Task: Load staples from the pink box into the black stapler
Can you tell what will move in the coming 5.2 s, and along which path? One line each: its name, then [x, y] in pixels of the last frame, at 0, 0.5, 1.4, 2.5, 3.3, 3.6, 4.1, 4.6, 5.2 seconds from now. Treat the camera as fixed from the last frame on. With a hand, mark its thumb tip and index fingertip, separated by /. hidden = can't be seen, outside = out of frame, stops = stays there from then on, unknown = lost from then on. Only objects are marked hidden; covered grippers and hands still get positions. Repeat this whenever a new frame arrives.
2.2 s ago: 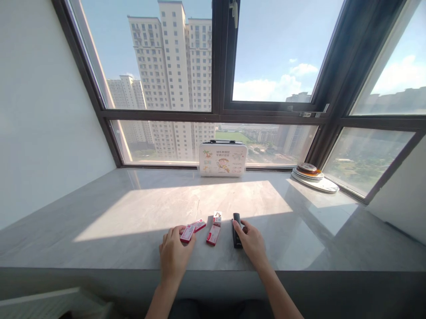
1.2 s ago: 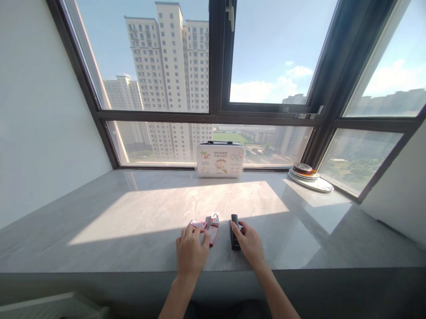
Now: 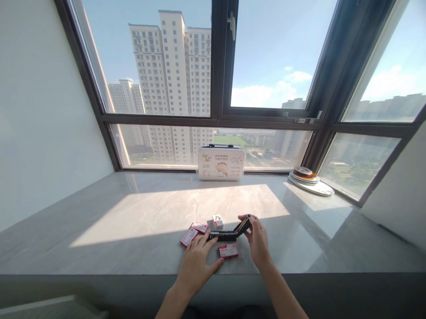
black stapler: [232, 234] [232, 232] [237, 232] [237, 232] [237, 232] [236, 234] [220, 230] [229, 230] [229, 229]
pink staple box: [228, 251] [228, 251] [225, 251] [218, 250] [228, 250] [228, 250] [228, 250] [198, 246] [196, 245]
left hand: [221, 259]/[218, 238] [221, 260]/[219, 246] [221, 259]/[220, 248] [218, 258]/[217, 247] [219, 245]/[221, 249] [221, 246]/[222, 239] [228, 251]/[226, 246] [204, 246]/[199, 248] [202, 244]/[199, 220]
right hand: [251, 219]/[244, 218] [247, 239]/[245, 243] [233, 243]/[235, 252] [219, 243]/[218, 244] [243, 241]/[251, 253] [254, 225]/[251, 223] [219, 236]/[222, 230] [228, 233]/[232, 230] [228, 233]/[232, 229]

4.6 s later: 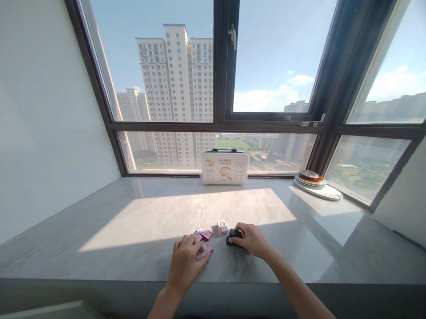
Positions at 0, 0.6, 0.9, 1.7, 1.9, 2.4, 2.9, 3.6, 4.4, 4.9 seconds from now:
black stapler: [234, 237] [235, 236] [236, 235] [246, 244] [242, 239] [196, 236] [190, 232] [192, 231] [194, 228] [192, 232]
pink staple box: [204, 253] [202, 252] hidden hidden hidden hidden hidden hidden hidden [180, 242]
pink staple box: [204, 233] [206, 234] [202, 233] [214, 227] [217, 224] [182, 225] [178, 221] hidden hidden [175, 229]
small white printed box: [222, 227] [222, 227] [222, 227] [225, 225] [228, 225] [190, 224] [186, 221] hidden hidden [183, 225]
left hand: [209, 253]/[205, 254] [207, 250]/[204, 226] [225, 249]/[219, 229] [228, 242]/[226, 223] [231, 237]/[232, 224] [190, 234]/[194, 227] [180, 230]/[187, 223] [195, 235]/[193, 219] [198, 232]/[193, 217] [226, 239]/[225, 226]
right hand: [233, 239]/[238, 236] [233, 239]/[238, 235] [235, 238]/[239, 235] [240, 235]/[243, 240] [238, 231]/[240, 241] [197, 228]/[196, 236] [192, 225]/[191, 235] [236, 232]/[232, 228] [236, 235]/[231, 229] [232, 240]/[231, 227]

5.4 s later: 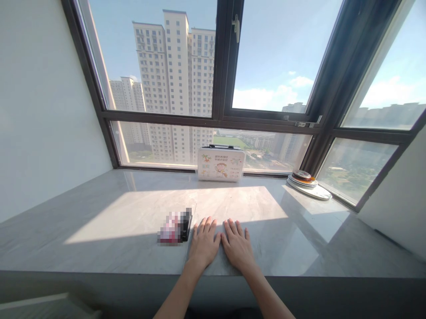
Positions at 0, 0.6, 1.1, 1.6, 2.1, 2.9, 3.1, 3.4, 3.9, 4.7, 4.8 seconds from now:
black stapler: [185, 226] [185, 226] [185, 226] [185, 226] [185, 226] [185, 226] [185, 226] [185, 226] [198, 217] [228, 224] [228, 225]
left hand: [219, 234]/[218, 221] [239, 264]/[243, 248] unknown

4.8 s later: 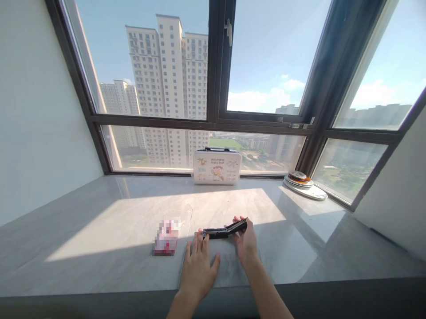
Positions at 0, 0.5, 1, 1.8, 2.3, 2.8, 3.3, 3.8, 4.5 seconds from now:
pink staple box: [170, 245] [176, 246] [218, 253] [212, 252] [220, 253] stops
silver strip of staples: hidden hidden hidden hidden [222, 250] [216, 244] [211, 238] [210, 239] hidden
left hand: [217, 254]/[210, 235] [181, 259]/[180, 246] [211, 261]/[213, 246] [209, 261]/[211, 243] [208, 250]/[209, 249] [205, 239]/[203, 230] [210, 246]/[208, 240] stops
right hand: [246, 219]/[241, 217] [235, 247]/[233, 250] [224, 244]/[228, 255] [219, 248]/[217, 250] [229, 259]/[229, 249] [217, 252]/[218, 247] [213, 238]/[212, 242] [215, 240]/[216, 241] unknown

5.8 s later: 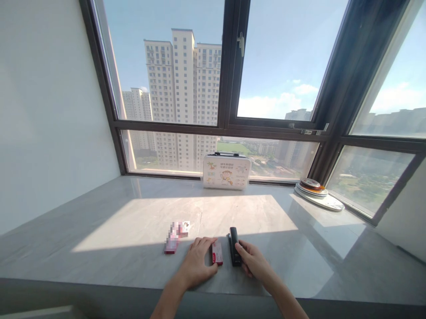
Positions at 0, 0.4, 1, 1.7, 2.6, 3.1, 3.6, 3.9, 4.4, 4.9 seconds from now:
black stapler: [235, 245] [228, 244] stops
pink staple box: [217, 253] [219, 252] [219, 260] stops
pink staple box: [171, 245] [171, 245] [171, 245] [201, 260] [219, 254] [219, 254] [219, 254] [219, 254] [218, 259] [216, 259]
pink staple box: [174, 229] [174, 229] [174, 229] [174, 229] [174, 227] [178, 258] [218, 250] stops
small white printed box: [184, 229] [184, 229] [184, 229] [184, 229] [184, 229] [184, 229] [184, 229] [184, 229] [204, 233] [216, 233]
left hand: [214, 265]/[219, 241] [215, 265]/[221, 243] [199, 247]/[206, 237] [200, 273]/[203, 261] [197, 227]/[201, 218] [178, 270]/[178, 257] [221, 267]/[222, 239] [203, 234]/[202, 226] [205, 228]/[199, 243] [213, 229]/[214, 242]
right hand: [236, 243]/[231, 247] [228, 242]/[222, 245] [235, 240]/[229, 242] [231, 246]/[229, 250] [229, 246]/[228, 249] [230, 247]/[228, 250] [228, 246]/[227, 252] [228, 254]/[231, 241] [222, 269]/[222, 249] [221, 266]/[221, 252]

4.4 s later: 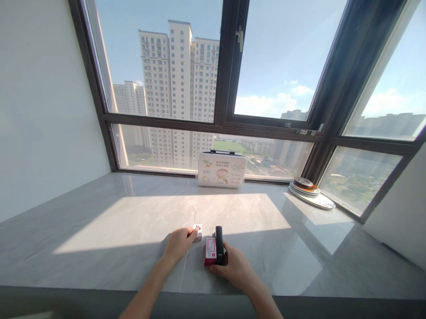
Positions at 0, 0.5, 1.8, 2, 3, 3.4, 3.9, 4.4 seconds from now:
black stapler: [220, 245] [219, 244] [289, 241] stops
pink staple box: [210, 264] [209, 263] [281, 254] stops
pink staple box: [210, 261] [209, 260] [282, 250] stops
pink staple box: [210, 248] [210, 247] [284, 244] stops
small white printed box: [197, 232] [209, 233] [272, 231] stops
left hand: [198, 227]/[192, 242] [207, 229]/[207, 242] [256, 231]/[252, 231] [231, 225]/[231, 235] [239, 253]/[241, 259] [225, 236]/[225, 227] [220, 236]/[222, 226] [222, 235]/[220, 224]
right hand: [215, 269]/[216, 249] [215, 266]/[214, 252] [301, 266]/[303, 267] [273, 269]/[280, 281] [232, 224]/[231, 231] [233, 226]/[231, 230] [224, 232]/[229, 220] [226, 233]/[228, 222]

